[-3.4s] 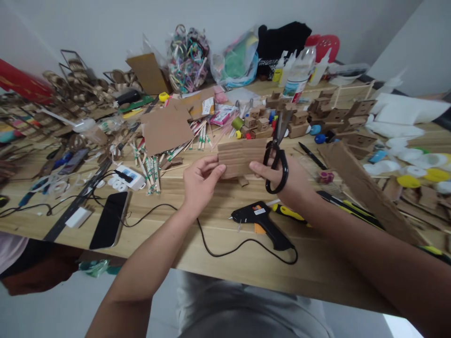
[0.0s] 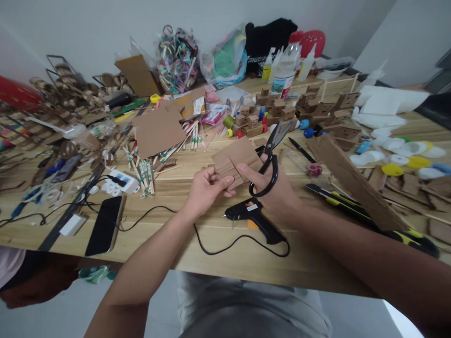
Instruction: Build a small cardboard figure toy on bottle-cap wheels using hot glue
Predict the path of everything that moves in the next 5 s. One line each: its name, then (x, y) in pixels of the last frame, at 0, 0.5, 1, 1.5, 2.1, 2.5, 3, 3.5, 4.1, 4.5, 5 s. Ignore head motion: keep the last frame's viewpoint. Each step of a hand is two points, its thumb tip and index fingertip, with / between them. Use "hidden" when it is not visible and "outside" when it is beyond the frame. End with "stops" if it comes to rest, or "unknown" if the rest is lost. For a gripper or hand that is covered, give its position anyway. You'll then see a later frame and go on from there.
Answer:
black scissors: (268, 154) (264, 156) (263, 156) (255, 156) (246, 157) (241, 178) (240, 176) (239, 175) (241, 175) (242, 176) (245, 174)
square cardboard piece: (237, 158) (234, 157) (232, 157) (233, 156) (209, 141) (212, 139) (216, 141) (215, 140) (215, 140) (218, 144) (224, 148)
small corrugated cardboard rectangle: (228, 172) (228, 167) (228, 168) (228, 167) (203, 153) (205, 154) (209, 156) (207, 155) (208, 155) (210, 159) (217, 164)
left hand: (243, 179)/(230, 175) (234, 172)/(223, 178) (236, 172)/(222, 179) (237, 173)/(221, 179) (213, 157)/(194, 167) (215, 157)/(196, 168) (222, 159)/(202, 169) (219, 159)/(200, 170) (222, 160)/(203, 169) (224, 163)/(206, 168) (231, 167)/(214, 174)
right hand: (230, 164)/(235, 167) (228, 175)/(230, 170) (229, 177)/(229, 168) unknown

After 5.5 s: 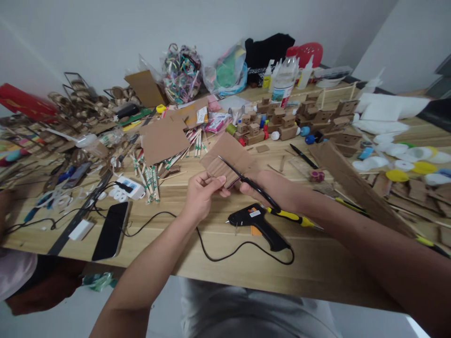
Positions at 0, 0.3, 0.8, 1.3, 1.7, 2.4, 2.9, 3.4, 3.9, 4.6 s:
black scissors: (247, 180) (246, 180) (247, 180) (246, 180) (244, 177) (254, 179) (255, 185) (252, 189) (250, 189) (249, 192)
square cardboard piece: (228, 157) (227, 157) (229, 158) (232, 161) (232, 159) (225, 168) (230, 177) (231, 179) stops
small corrugated cardboard rectangle: (221, 172) (221, 172) (222, 173) (225, 175) (224, 174) (212, 171) (219, 182) (219, 184) stops
left hand: (233, 176)/(217, 182) (234, 176)/(218, 182) (234, 177)/(220, 183) (236, 179)/(221, 182) (233, 178)/(223, 178) (217, 178)/(202, 183) (215, 189)/(211, 193) unknown
right hand: (224, 189)/(247, 196) (223, 187)/(245, 199) (225, 186)/(247, 196) (222, 188)/(241, 197) (220, 185)/(251, 197) (245, 183)/(275, 199) (239, 194)/(267, 195) (238, 198)/(261, 201) (231, 199)/(264, 200) (232, 203)/(255, 207)

